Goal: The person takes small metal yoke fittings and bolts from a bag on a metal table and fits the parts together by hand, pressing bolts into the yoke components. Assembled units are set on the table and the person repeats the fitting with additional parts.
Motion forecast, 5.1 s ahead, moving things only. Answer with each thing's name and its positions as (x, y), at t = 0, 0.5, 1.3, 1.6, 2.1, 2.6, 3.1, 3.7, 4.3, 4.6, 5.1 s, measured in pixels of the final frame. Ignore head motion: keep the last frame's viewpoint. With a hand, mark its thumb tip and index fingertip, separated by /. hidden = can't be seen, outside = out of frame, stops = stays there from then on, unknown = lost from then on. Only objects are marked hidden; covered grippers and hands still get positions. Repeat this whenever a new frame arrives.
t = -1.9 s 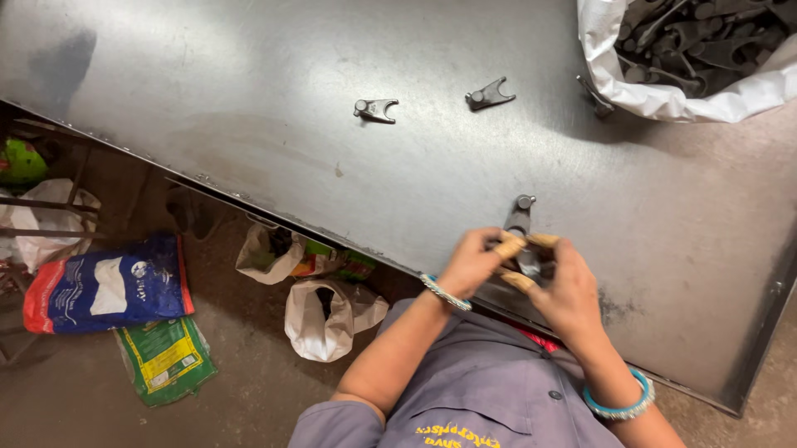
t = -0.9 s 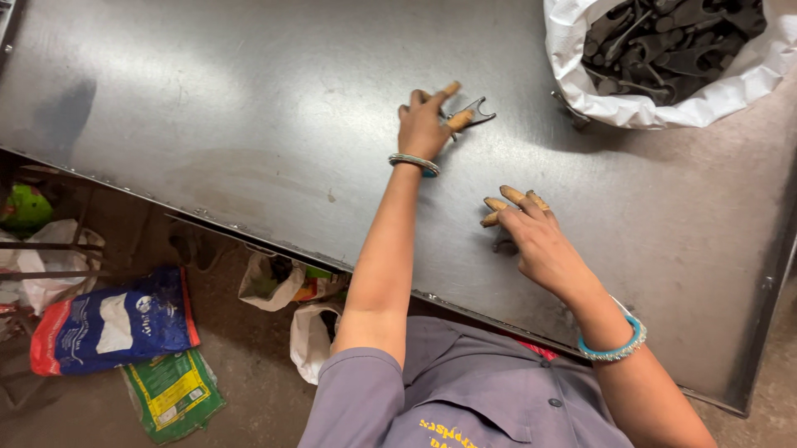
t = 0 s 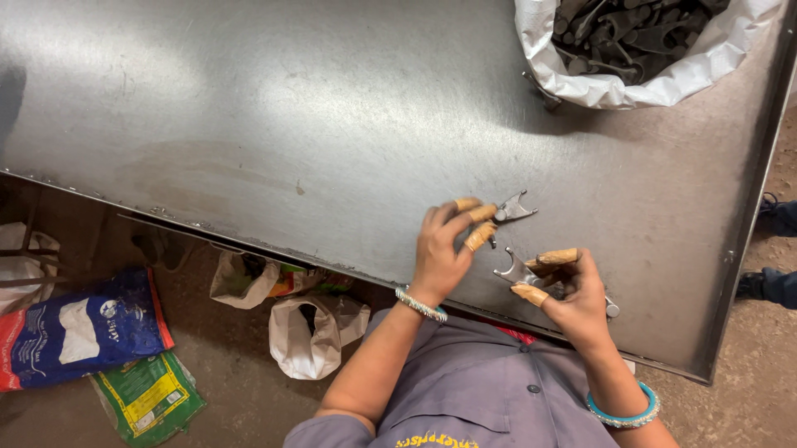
metal yoke fitting: (483, 225) (482, 185) (442, 192) (422, 200) (437, 203) (437, 203) (437, 203) (437, 203) (405, 97) (416, 96) (476, 110)
metal yoke fitting: (511, 209) (508, 181) (457, 183) (446, 213) (452, 245) (427, 214) (430, 214) hidden hidden hidden hidden
metal yoke fitting: (518, 269) (523, 233) hidden hidden hidden hidden hidden hidden hidden hidden hidden
metal yoke fitting: hidden hidden hidden hidden hidden hidden hidden (413, 170) (413, 170) (405, 135) (448, 77)
metal yoke fitting: hidden hidden hidden hidden hidden hidden hidden (388, 192) (388, 192) (396, 158) hidden
left hand: (485, 235)/(488, 212) (501, 212)/(506, 201) (427, 193)/(421, 175) (397, 196)/(395, 182) (429, 248)/(429, 238) (409, 204)/(413, 207) (404, 201)/(410, 207) (379, 135)/(373, 134) (365, 124)/(350, 92) (364, 126)/(370, 84) (439, 75)/(430, 52)
right hand: (522, 287)/(546, 259) (538, 236)/(528, 229) (470, 192)/(457, 170) (450, 228)/(455, 200) (473, 254)/(482, 227) (444, 216)/(443, 199) (449, 213)/(441, 214) (430, 88)/(442, 64) (393, 96)/(369, 75) (407, 85)/(395, 63) (482, 83)/(490, 66)

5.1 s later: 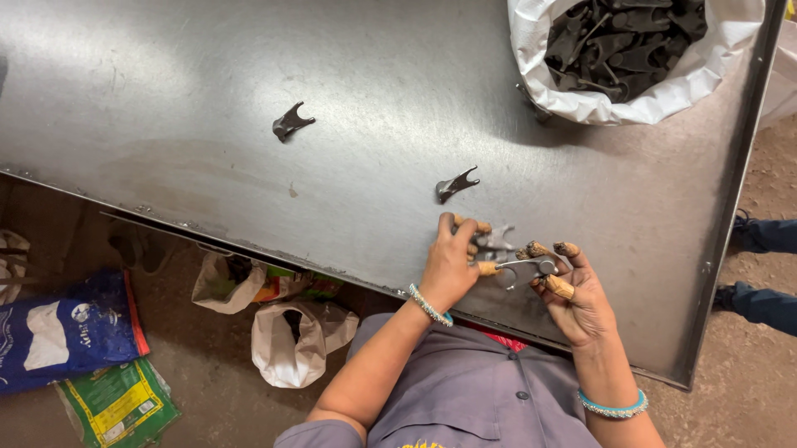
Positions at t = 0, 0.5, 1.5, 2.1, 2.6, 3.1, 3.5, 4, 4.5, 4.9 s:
metal yoke fitting: (524, 266) (529, 261) (506, 202) hidden hidden hidden hidden hidden hidden hidden
metal yoke fitting: (291, 122) (291, 122) (291, 122) (291, 122) (291, 122) (291, 122) (291, 122) (291, 122) (212, 132) (283, 164)
metal yoke fitting: (496, 238) (485, 225) (485, 225) (483, 242) (485, 271) (445, 282) (439, 273) (464, 299) hidden hidden
metal yoke fitting: hidden hidden (469, 255) (447, 248) (416, 258) (416, 258) (416, 258) (416, 258) (409, 267) (414, 287)
left hand: (496, 267)/(485, 233) (507, 258)/(508, 247) (456, 276)/(433, 253) (439, 255)/(428, 246) (451, 281)/(445, 265) (414, 270)/(414, 267) (398, 261)/(405, 266) (326, 222)/(309, 209) (241, 152)/(192, 115) (291, 176)/(279, 150)
right hand: (554, 279)/(562, 247) (553, 266)/(555, 236) (476, 213)/(488, 178) (491, 249)/(508, 222) (507, 274)/(507, 244) (461, 292)/(461, 263) (466, 272)/(451, 273) (446, 282)/(448, 274) (407, 285)/(415, 257) (425, 308)/(440, 275)

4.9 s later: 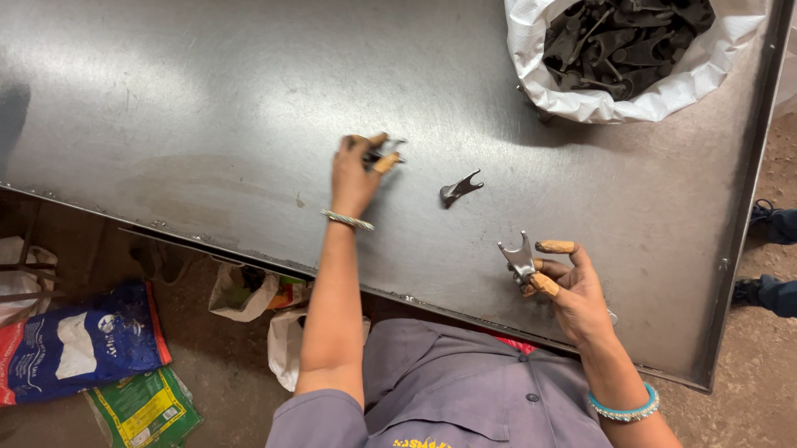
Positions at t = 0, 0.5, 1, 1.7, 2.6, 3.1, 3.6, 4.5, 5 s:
metal yoke fitting: (384, 153) (432, 220) (403, 245) (343, 263) (360, 267) (387, 262) (387, 262) (404, 279) (430, 290)
metal yoke fitting: (460, 189) (456, 216) (433, 236) (398, 250) (384, 323) (421, 294) (419, 306) hidden hidden
metal yoke fitting: (518, 259) (511, 283) (472, 306) hidden hidden hidden hidden hidden hidden
metal yoke fitting: hidden hidden hidden hidden hidden (102, 252) (102, 252) (274, 231) (356, 268)
left hand: (394, 163)/(381, 140) (443, 243)/(440, 216) (417, 265)/(411, 242) (354, 284)/(347, 257) (360, 289)/(354, 269) (391, 308)/(397, 270) (363, 282)/(361, 259) (334, 233)/(320, 197) (386, 291)/(393, 264)
right hand: (536, 276)/(544, 247) (547, 278)/(519, 278) (489, 302)/(483, 304) (405, 275)/(407, 263) (396, 337)/(407, 316) (459, 295)/(452, 292) (439, 311)/(442, 301) (410, 297)/(424, 284) (451, 293)/(450, 288)

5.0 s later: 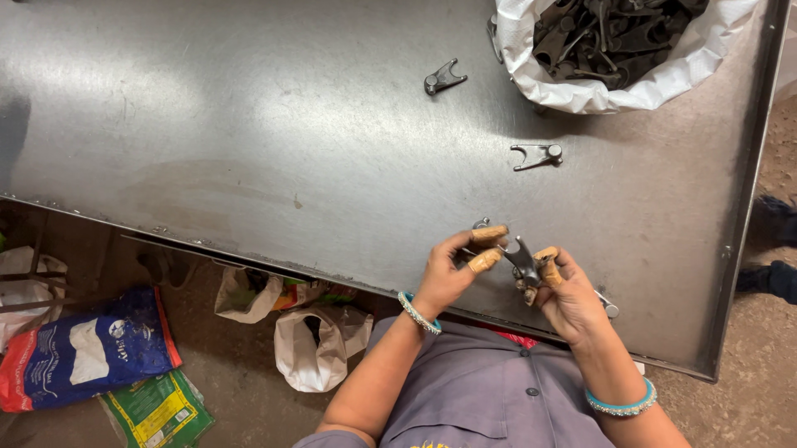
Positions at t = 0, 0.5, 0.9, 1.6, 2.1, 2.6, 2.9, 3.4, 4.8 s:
metal yoke fitting: (479, 229) (479, 229) (479, 229) (474, 223) (503, 202) hidden hidden hidden hidden
metal yoke fitting: (442, 78) (442, 78) (442, 78) (442, 78) (442, 78) (438, 54) hidden hidden (459, 234)
metal yoke fitting: (537, 156) (537, 156) (537, 156) (537, 156) (537, 156) (524, 136) (521, 134) (505, 172) (511, 255)
metal yoke fitting: (493, 37) (493, 37) (493, 37) (493, 37) (493, 37) (493, 37) (482, 17) (489, 148) (482, 212)
left hand: (494, 259)/(498, 233) (490, 256)/(496, 243) (439, 225)/(446, 215) (446, 221)/(451, 206) (486, 215)/(477, 195) (467, 53)/outside (472, 28)/outside (473, 161)/(473, 137) (462, 239)/(462, 220)
right hand: (544, 262)/(540, 259) (540, 258)/(530, 261) (556, 185)/(566, 155) (497, 224)/(505, 203) (513, 199)/(511, 182) (501, 130)/(516, 89) (483, 104)/(501, 63) (493, 186)/(489, 166) (529, 262)/(519, 249)

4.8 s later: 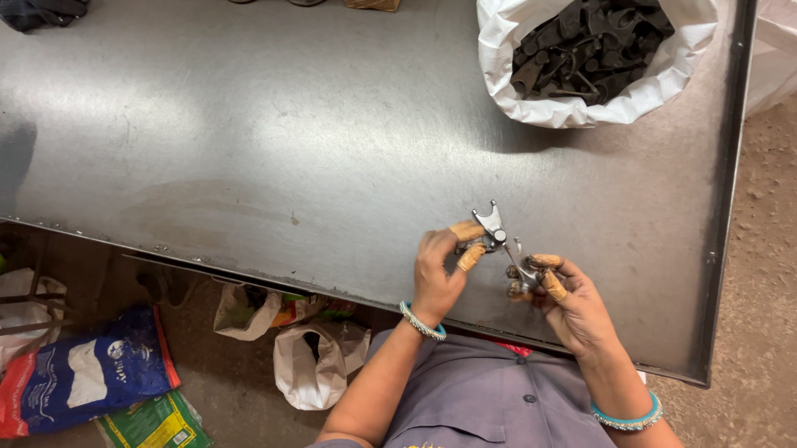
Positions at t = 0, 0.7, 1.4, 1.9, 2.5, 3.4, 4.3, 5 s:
metal yoke fitting: (471, 246) (472, 245) (475, 242) (478, 242) (323, 335) stops
metal yoke fitting: (522, 269) (508, 273) (539, 278) (532, 275) (492, 272) (286, 208) hidden hidden
metal yoke fitting: hidden hidden (349, 198) (349, 198) (349, 198) (349, 198) (349, 198) (373, 224)
metal yoke fitting: hidden hidden (573, 137) (573, 137) (573, 137) (484, 195) hidden (421, 325)
left hand: (476, 251)/(475, 230) (478, 264)/(482, 264) (473, 257)/(467, 232) (485, 267)/(479, 252) (468, 267)/(469, 265) (233, 218)/(239, 226) (260, 190)/(223, 163) (365, 279)/(354, 215)
right hand: (549, 275)/(537, 261) (527, 286)/(518, 278) (541, 290)/(547, 262) (534, 288)/(549, 262) (498, 277)/(496, 267) (488, 183)/(494, 174) unknown

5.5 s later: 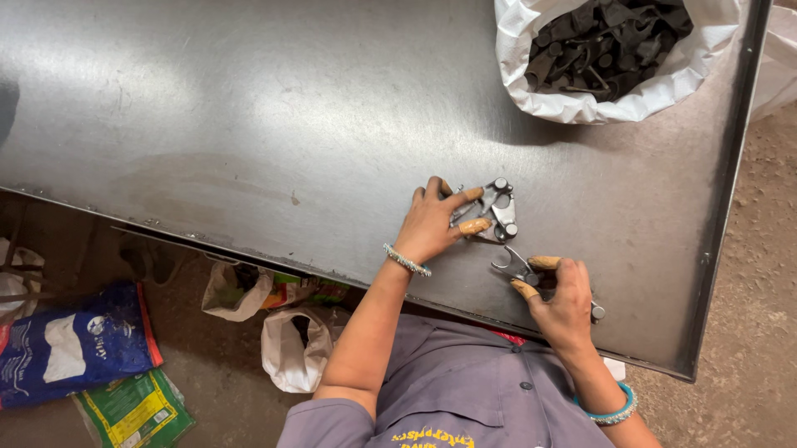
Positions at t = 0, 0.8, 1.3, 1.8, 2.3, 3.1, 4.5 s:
metal yoke fitting: (506, 219) (506, 219) (506, 219) (501, 229) (519, 262) hidden hidden
metal yoke fitting: (463, 208) (456, 223) (456, 223) (455, 221) (451, 223) (451, 232) (455, 251)
metal yoke fitting: (492, 195) (481, 208) stops
metal yoke fitting: (517, 268) (510, 270) (496, 293) hidden hidden hidden hidden
metal yoke fitting: hidden hidden hidden (321, 117) (321, 117) (321, 117) (417, 189)
metal yoke fitting: hidden hidden hidden (386, 163) (386, 163) (386, 163) (434, 218)
metal yoke fitting: hidden hidden hidden (480, 134) (480, 134) (551, 144) (527, 287)
left hand: (485, 229)/(479, 193) (485, 267)/(487, 254) (462, 258)/(454, 248) (455, 250)/(438, 221) (445, 252)/(428, 228) (460, 257)/(446, 235) (441, 181)/(443, 159)
right hand: (518, 281)/(539, 262) (539, 269)/(521, 272) (513, 292)/(513, 286) (484, 261)/(506, 237) (537, 267)/(536, 260) (538, 177)/(531, 160) (516, 300)/(540, 271)

